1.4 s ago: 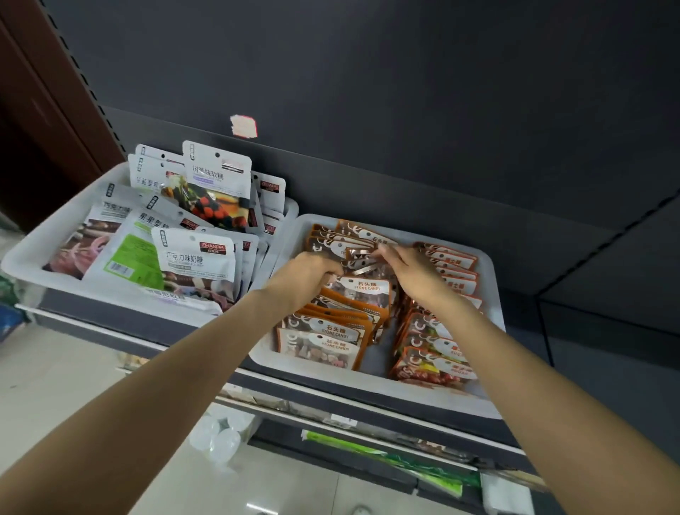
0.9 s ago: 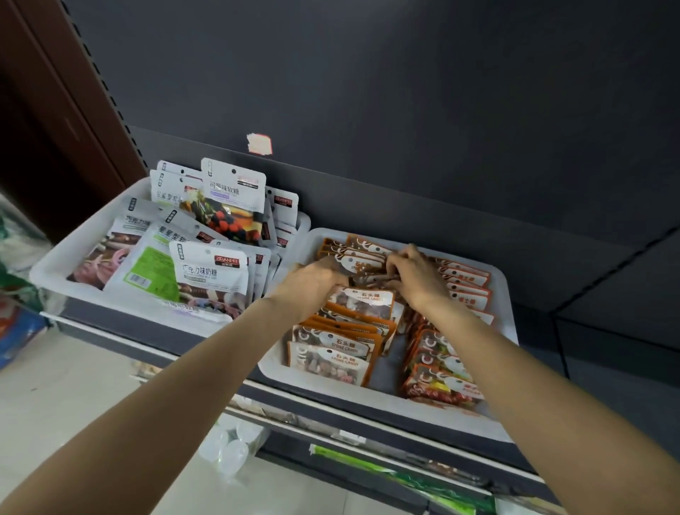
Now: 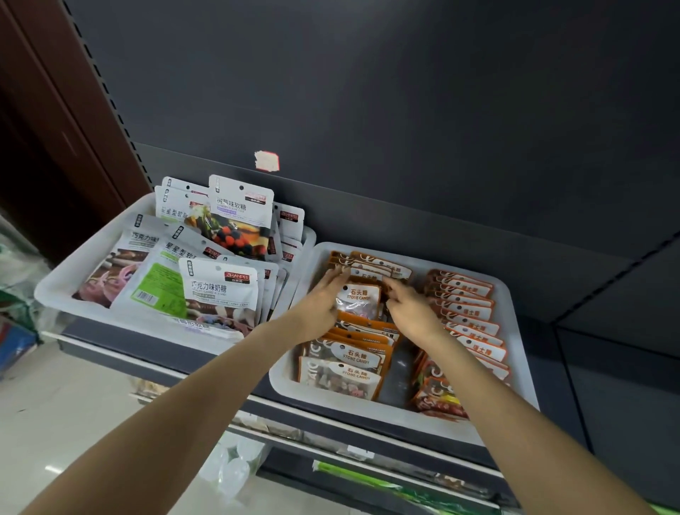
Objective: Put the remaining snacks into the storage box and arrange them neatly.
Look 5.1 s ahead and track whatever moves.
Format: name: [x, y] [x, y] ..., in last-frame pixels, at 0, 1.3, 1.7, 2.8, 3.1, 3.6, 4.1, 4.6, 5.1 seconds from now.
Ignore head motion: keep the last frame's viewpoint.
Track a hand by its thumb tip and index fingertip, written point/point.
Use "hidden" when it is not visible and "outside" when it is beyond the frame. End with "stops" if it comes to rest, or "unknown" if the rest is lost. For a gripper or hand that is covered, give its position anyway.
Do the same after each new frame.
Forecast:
orange stone candy packet: hidden hidden hidden hidden hidden [359, 326] [367, 328] [366, 312] [389, 323]
left hand: [336, 304]/[352, 265] [344, 298]/[336, 252] [339, 277]/[339, 241] [334, 295]/[339, 264] [345, 298]/[342, 260] [337, 298]/[345, 271] [331, 337]/[340, 325] [323, 352]/[335, 344] [353, 330]/[359, 290]
right hand: [388, 295]/[382, 271] [392, 301]/[409, 262] [389, 300]/[394, 266] [392, 277]/[394, 264] [380, 299]/[372, 295] [385, 300]/[387, 276] [393, 322]/[387, 317] [401, 304]/[398, 299] [419, 321]/[414, 316]

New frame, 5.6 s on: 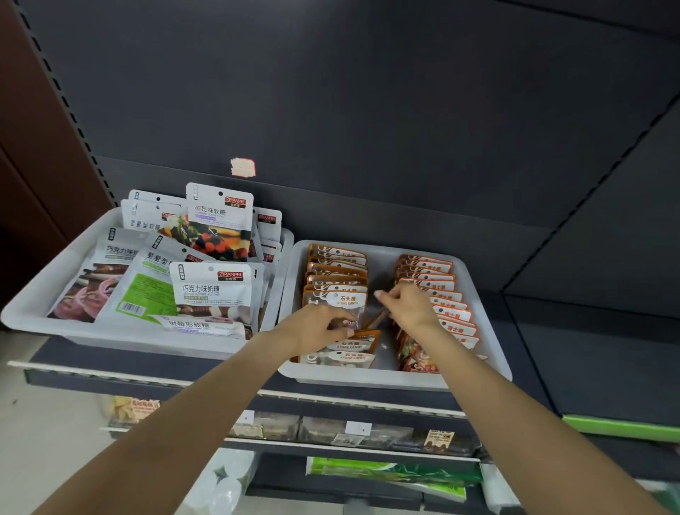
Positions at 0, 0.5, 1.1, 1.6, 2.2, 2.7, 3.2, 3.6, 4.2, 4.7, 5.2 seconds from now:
orange stone candy packet: [377, 316] [393, 309] [375, 305] [348, 310] [344, 314] hidden hidden hidden hidden hidden hidden
orange stone candy packet: hidden hidden [345, 336] [345, 336] [337, 338] [389, 332] [398, 343] [386, 349] [349, 348] [342, 354] [342, 354]
left hand: [348, 329]/[357, 316] [354, 341]/[345, 297] [353, 343]/[337, 281] [315, 318]/[326, 287] [321, 345]/[329, 329] [342, 326]/[344, 298] [393, 339]/[396, 324] [328, 346]/[339, 323] [307, 312]/[317, 316] [327, 322]/[329, 303] [328, 338]/[319, 284]
right hand: [381, 296]/[384, 302] [411, 297]/[399, 285] [402, 286]/[382, 279] [372, 301]/[363, 290] [365, 328]/[358, 319] [418, 311]/[416, 315] [412, 320]/[403, 321] [383, 328]/[383, 326] [356, 328]/[358, 331] [356, 317]/[357, 295] [340, 308]/[344, 287]

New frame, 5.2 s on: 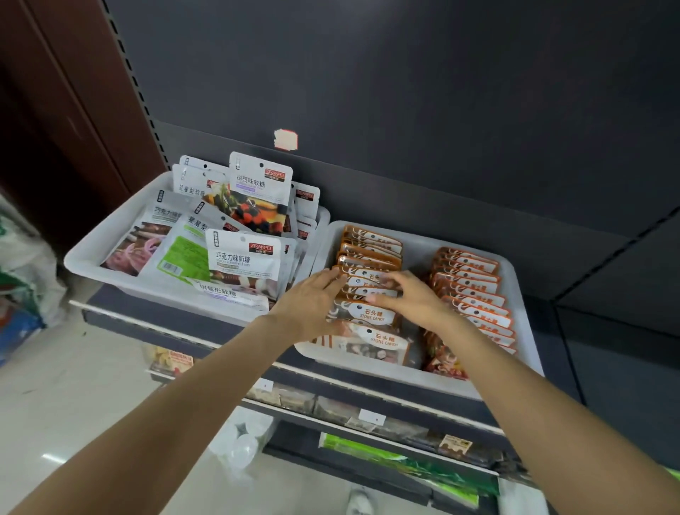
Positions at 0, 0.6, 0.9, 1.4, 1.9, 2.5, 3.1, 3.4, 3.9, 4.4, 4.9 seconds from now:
left hand: [350, 324]/[348, 268] [343, 328]/[353, 263] [361, 318]/[353, 261] [362, 314]/[366, 266] [357, 303]/[361, 257] [357, 254]/[358, 225] [331, 309]/[342, 280] [337, 324]/[340, 283] [341, 315]/[346, 279] [349, 267]/[346, 235] [359, 276]/[359, 238]
right hand: [366, 296]/[374, 274] [384, 311]/[378, 295] [381, 292]/[383, 283] [380, 292]/[382, 284] [393, 284]/[411, 274] [381, 261]/[399, 247] [381, 316]/[377, 308] [394, 326]/[389, 321] [386, 312]/[388, 291] [373, 269]/[390, 249] [381, 286]/[398, 256]

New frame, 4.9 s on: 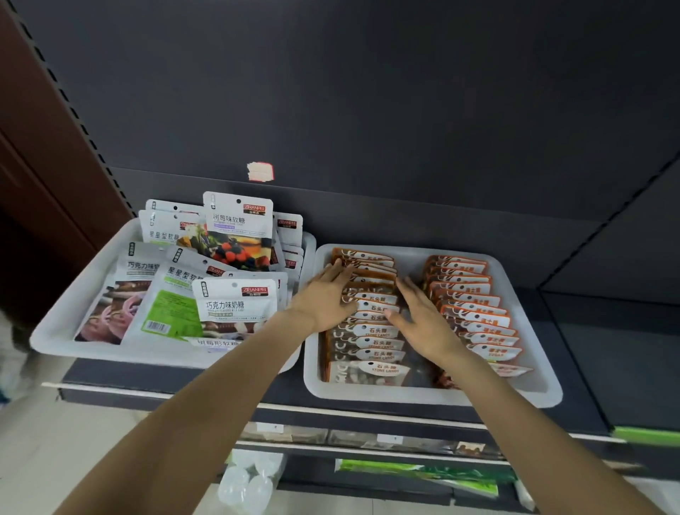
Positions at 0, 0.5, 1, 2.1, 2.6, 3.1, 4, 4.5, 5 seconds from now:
left hand: [358, 300]/[351, 260] [356, 306]/[343, 267] [337, 276]/[341, 263] [339, 259]/[340, 255] [359, 260]/[363, 248] [344, 260]/[348, 256] [348, 278]/[338, 247] [358, 272]/[351, 247] [356, 393]/[338, 324]
right hand: [383, 307]/[393, 273] [378, 292]/[380, 266] [392, 272]/[386, 271] [393, 267]/[391, 266] [374, 248]/[371, 247] [384, 264]/[379, 260] [372, 271]/[388, 250] [376, 275]/[387, 252] [384, 340]/[388, 302]

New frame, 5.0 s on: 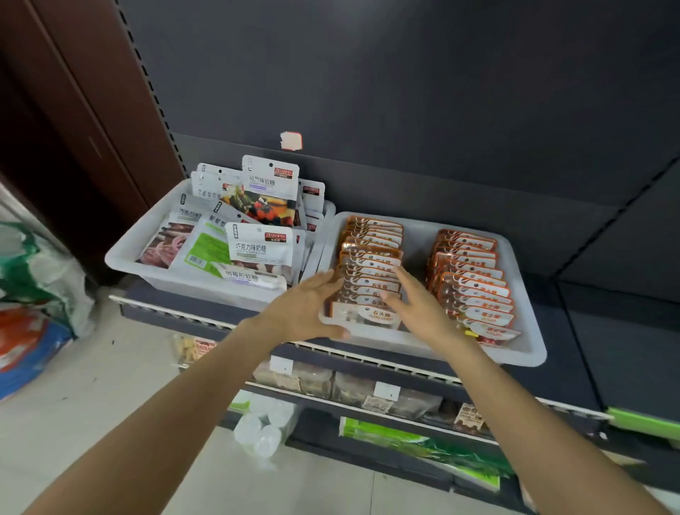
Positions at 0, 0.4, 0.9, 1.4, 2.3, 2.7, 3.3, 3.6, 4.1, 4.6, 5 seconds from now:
white and purple raspberry candy pouch: [250, 276] [250, 276] [250, 276] [256, 277] [265, 278] [264, 272] [261, 273] [260, 272] [257, 278] stops
left hand: [349, 328]/[342, 274] [333, 320]/[341, 270] [343, 315]/[351, 265] [293, 256]/[298, 241] [248, 257]/[260, 225] [251, 259]/[262, 222] [246, 250]/[253, 216] [244, 250]/[273, 219] [236, 248]/[267, 233] [239, 246]/[275, 233] [238, 250]/[269, 237]
right hand: [380, 289]/[389, 261] [368, 322]/[383, 278] [383, 299]/[386, 270] [339, 262]/[335, 246] [267, 265]/[280, 219] [266, 260]/[278, 231] [293, 235]/[292, 221] [286, 237]/[278, 235] [299, 244]/[300, 228] [304, 225]/[299, 216] [293, 243]/[302, 223]

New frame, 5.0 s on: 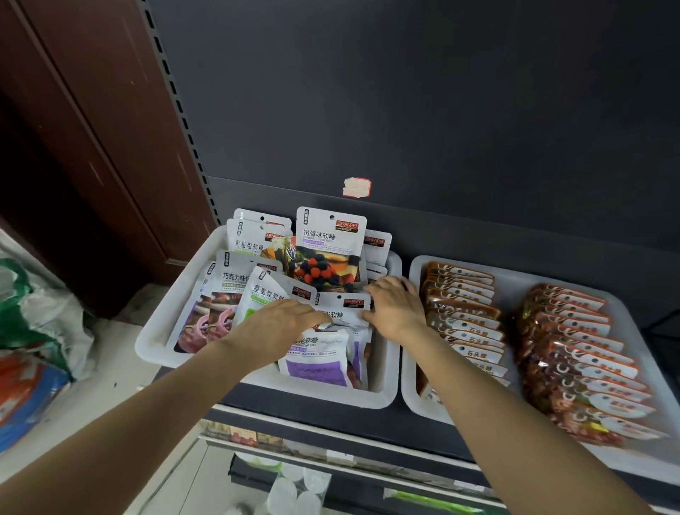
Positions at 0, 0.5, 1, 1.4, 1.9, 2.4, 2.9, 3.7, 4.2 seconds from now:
white chocolate milk candy pouch: hidden hidden [334, 320] [329, 317] [324, 315] [323, 310] [326, 310] [331, 312] [309, 311]
white candy pouch with mixed fruit picture: [328, 248] [328, 248] [328, 248] [328, 248] [328, 248] [328, 248] [302, 253] hidden hidden
white gummy pouch with red logo: hidden hidden [324, 245] [337, 253] [338, 255] [338, 255] [347, 270] [329, 266] [319, 264]
white raspberry gummy pouch: [375, 246] [375, 246] [375, 246] [375, 246] [375, 246] [375, 246] [375, 246] [353, 271] [359, 253]
left hand: [298, 325]/[334, 306] [307, 334]/[327, 305] [343, 338]/[348, 288] [320, 342]/[326, 304] [326, 334]/[327, 288] [332, 330]/[335, 281] [345, 335]/[361, 258] [344, 337]/[352, 271] [290, 245]/[295, 244]
right hand: [357, 307]/[363, 279] [362, 291]/[360, 288] [353, 300]/[345, 303] [346, 268]/[362, 236] [378, 278]/[381, 254] [374, 278]/[380, 269] [366, 294]/[370, 294] [369, 278]/[364, 280] [369, 260]/[368, 241]

